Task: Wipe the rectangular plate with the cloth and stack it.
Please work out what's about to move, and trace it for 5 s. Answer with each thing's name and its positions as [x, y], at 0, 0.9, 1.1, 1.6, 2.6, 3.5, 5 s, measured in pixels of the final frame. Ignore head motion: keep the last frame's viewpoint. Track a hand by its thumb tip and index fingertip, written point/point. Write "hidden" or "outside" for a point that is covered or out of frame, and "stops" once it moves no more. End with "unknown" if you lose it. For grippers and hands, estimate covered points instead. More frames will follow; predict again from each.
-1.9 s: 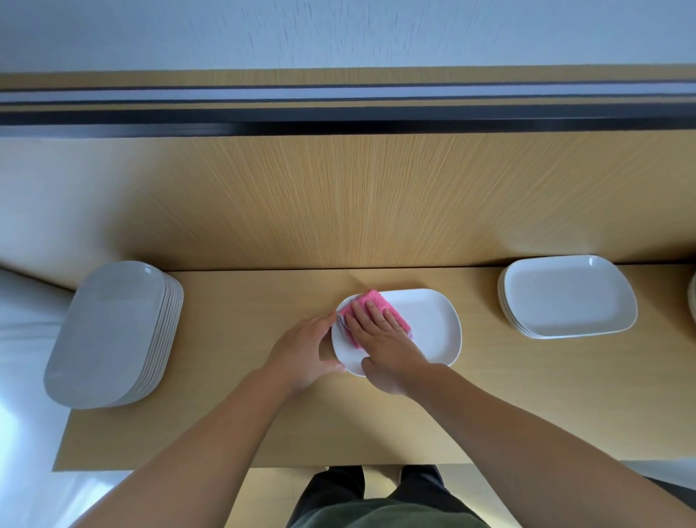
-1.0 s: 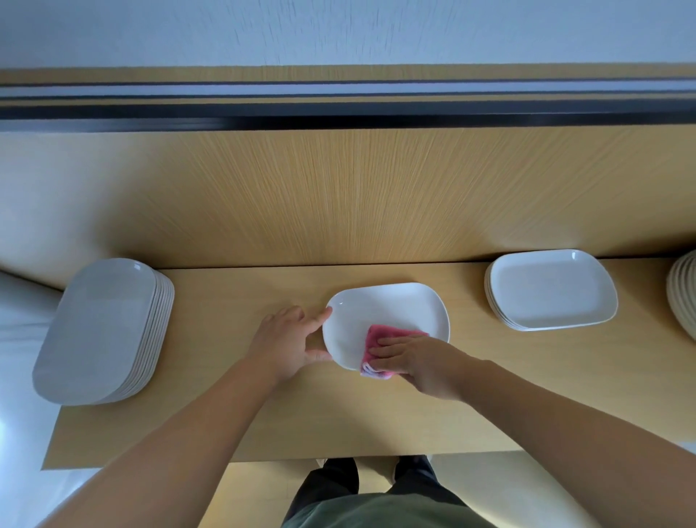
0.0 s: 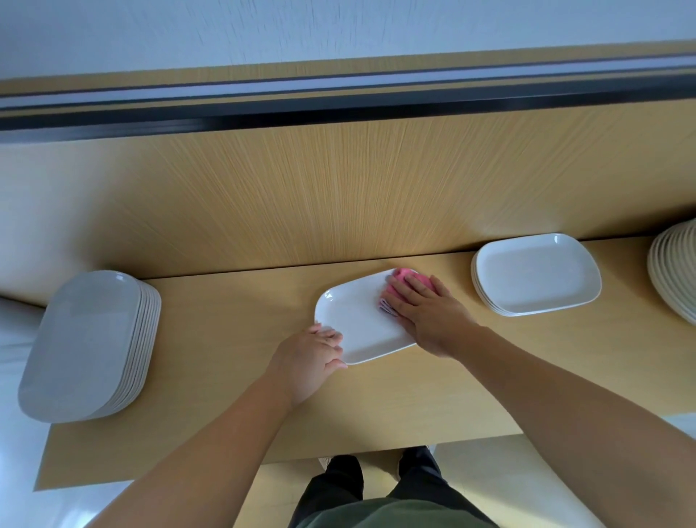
pink cloth: [405, 290] [427, 340] [446, 327] [462, 284] [382, 300] [429, 313] [427, 339]
white rectangular plate: [373, 316] [381, 318] [386, 306] [400, 328] [388, 340] [395, 338] [400, 336]
left hand: [345, 361]/[331, 371] [336, 375]/[346, 357] [345, 350]/[359, 343] [362, 311]/[361, 306] [353, 326]/[339, 295] [348, 331]/[349, 318] [383, 386]/[370, 332]
right hand: [403, 313]/[381, 288] [441, 355]/[421, 349] [457, 338]/[439, 327] [473, 301]/[449, 287] [390, 324]/[372, 305] [418, 330]/[419, 294] [417, 365]/[410, 326]

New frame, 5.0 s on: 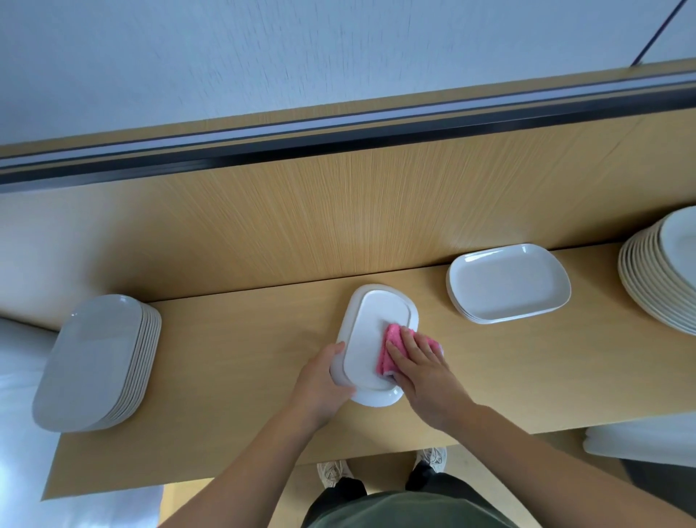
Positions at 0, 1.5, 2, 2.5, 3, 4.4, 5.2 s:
pink cloth: [402, 347] [396, 306] [384, 302] [378, 342] [392, 361] [272, 326] [180, 346]
white rectangular plate: [376, 345] [377, 339] [377, 337] [378, 336] [379, 332] [150, 364] [90, 360]
left hand: [359, 392]/[349, 343] [362, 384]/[350, 331] [364, 384]/[348, 328] [365, 384]/[350, 326] [363, 379]/[352, 322] [128, 412]/[140, 399] [100, 437]/[111, 401]
right hand: [391, 371]/[388, 336] [383, 322]/[383, 291] [375, 322]/[367, 290] [381, 369]/[359, 340] [400, 381]/[372, 360] [304, 332]/[256, 319] [213, 353]/[167, 343]

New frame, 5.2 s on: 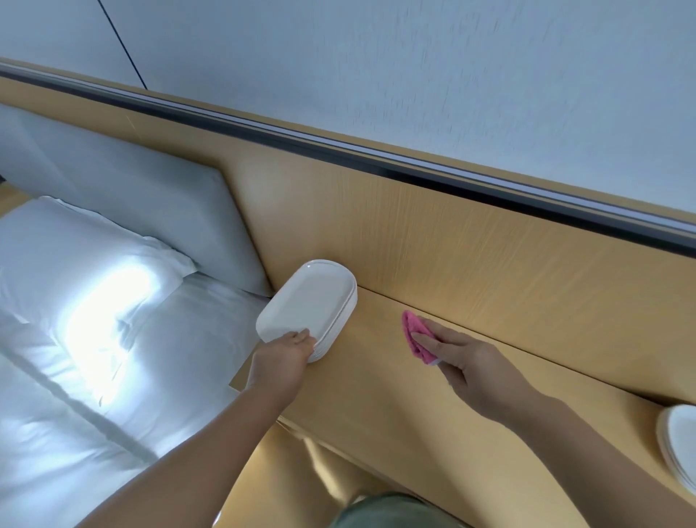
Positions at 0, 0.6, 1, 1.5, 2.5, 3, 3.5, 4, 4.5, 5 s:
pink cloth: [419, 336] [507, 364] outside outside outside [683, 434] [581, 422] [559, 426] [538, 415] [529, 439]
white rectangular plate: [683, 441] [683, 441] [683, 441] outside [568, 429] [532, 441] [533, 447] [537, 449] stops
left hand: [293, 365]/[310, 344] [394, 333]/[394, 328] [599, 405]/[588, 398] [683, 439]/[669, 436] [535, 398]/[544, 395] [491, 405]/[496, 413] [506, 444]/[500, 385] [505, 450]/[499, 384] [503, 449]/[505, 391] [522, 449]/[507, 385]
right hand: [439, 357]/[414, 329] [531, 395]/[501, 357] outside outside outside [694, 459]/[682, 410] [578, 447]/[556, 423] [544, 458]/[537, 424] [529, 442]/[510, 399] [530, 469]/[495, 431]

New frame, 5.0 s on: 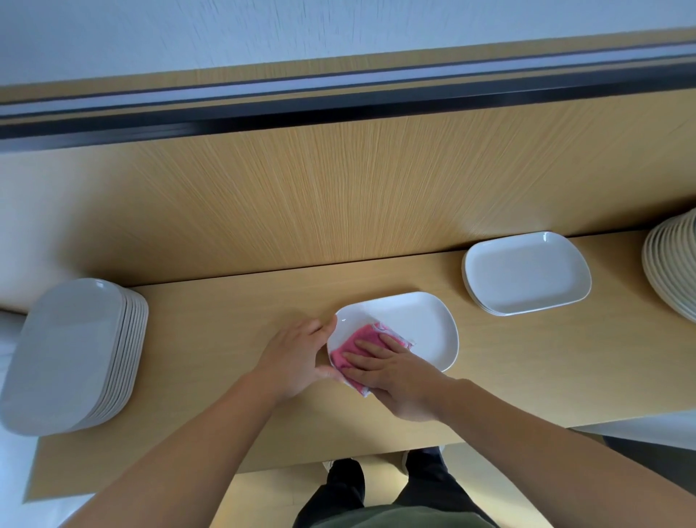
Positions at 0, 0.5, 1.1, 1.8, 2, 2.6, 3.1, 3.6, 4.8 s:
pink cloth: [364, 353] [399, 363] [389, 320] [430, 339] [430, 349] [458, 319] [464, 290] [455, 302] [377, 319]
white rectangular plate: [393, 339] [391, 340] [393, 339] [391, 340] [393, 342] [410, 328] [431, 359] [415, 364] [408, 347]
left hand: [350, 375]/[336, 309] [343, 368]/[337, 307] [357, 377]/[344, 368] [355, 381]/[339, 376] [355, 382]/[341, 376] [367, 356]/[372, 344] [354, 312]/[359, 317] [342, 317]/[349, 335] [358, 336]/[362, 319]
right hand: [367, 384]/[339, 360] [415, 383]/[376, 382] [389, 366]/[377, 347] [433, 369]/[420, 355] [437, 383]/[416, 366] [471, 331]/[450, 313] [477, 305]/[458, 285] [469, 316]/[447, 298] [376, 327]/[365, 303]

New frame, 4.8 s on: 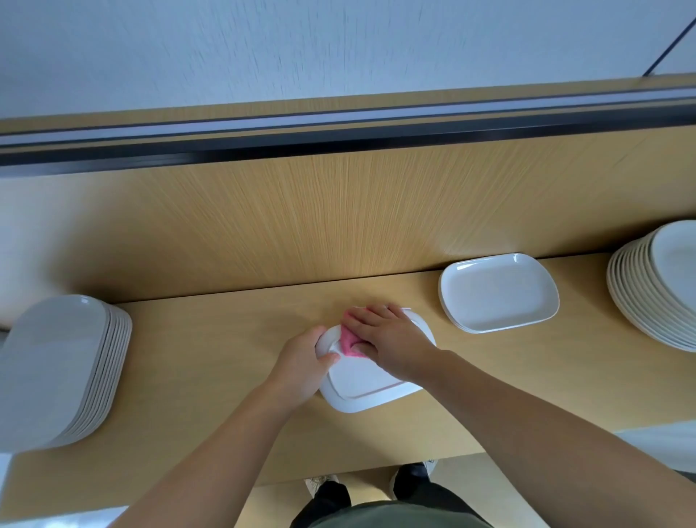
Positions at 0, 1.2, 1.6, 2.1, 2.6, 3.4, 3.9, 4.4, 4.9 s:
pink cloth: [355, 335] [410, 331] [418, 337] [408, 363] [402, 384] [390, 325] [389, 343] [386, 383] [416, 384]
white rectangular plate: [376, 360] [382, 369] [378, 368] [383, 358] [382, 362] [385, 360] [387, 359] [387, 357] [401, 358]
left hand: [336, 352]/[340, 335] [343, 413]/[348, 345] [351, 415]/[346, 350] [355, 408]/[353, 350] [363, 416]/[352, 348] [366, 412]/[352, 344] [366, 411]/[355, 346] [374, 409]/[357, 342] [376, 403]/[365, 337]
right hand: [353, 343]/[344, 320] [411, 340]/[399, 310] [407, 350]/[417, 315] [402, 386]/[402, 344] [391, 406]/[388, 383] [380, 340]/[375, 304] [383, 367]/[372, 318] [381, 409]/[361, 372] [422, 401]/[398, 380]

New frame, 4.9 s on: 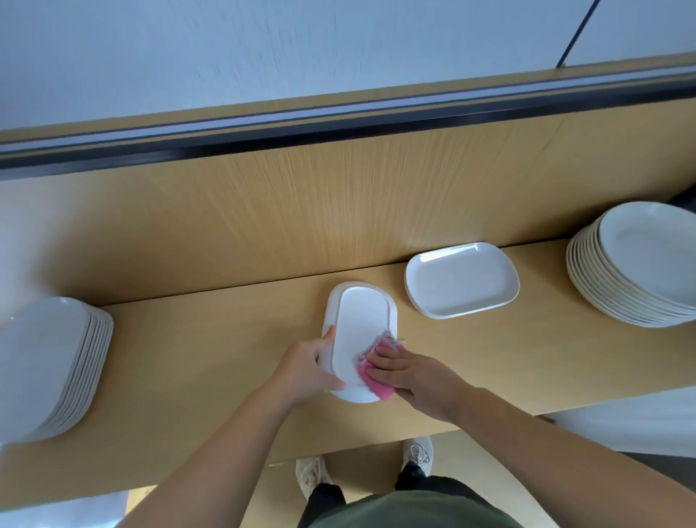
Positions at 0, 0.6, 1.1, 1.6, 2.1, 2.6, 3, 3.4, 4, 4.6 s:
pink cloth: [381, 368] [408, 336] [382, 315] [251, 336] [193, 337] [183, 343] [194, 343] [253, 333] [463, 311] [522, 299]
white rectangular plate: [360, 341] [355, 342] [286, 306] [122, 334] [78, 351] [89, 349] [87, 350] [79, 346] [79, 346] hidden
white rectangular plate: [462, 280] [462, 280] [462, 280] [462, 280] [462, 280] [462, 280] [462, 280] [462, 280] [462, 280] [449, 284]
left hand: [342, 387]/[333, 327] [341, 345]/[341, 341] [260, 337]/[269, 326] [44, 409]/[51, 400] outside/[15, 390] [64, 396]/[54, 393] [73, 378]/[52, 358] [170, 345]/[163, 313] [391, 300]/[382, 289] [411, 288]/[413, 292]
right hand: [385, 383]/[364, 365] [419, 345]/[395, 321] [394, 326]/[366, 300] [272, 346]/[232, 328] [218, 350]/[174, 332] [209, 356]/[164, 338] [220, 358]/[177, 340] [273, 346]/[239, 322] [470, 320]/[452, 292] [534, 302]/[508, 288]

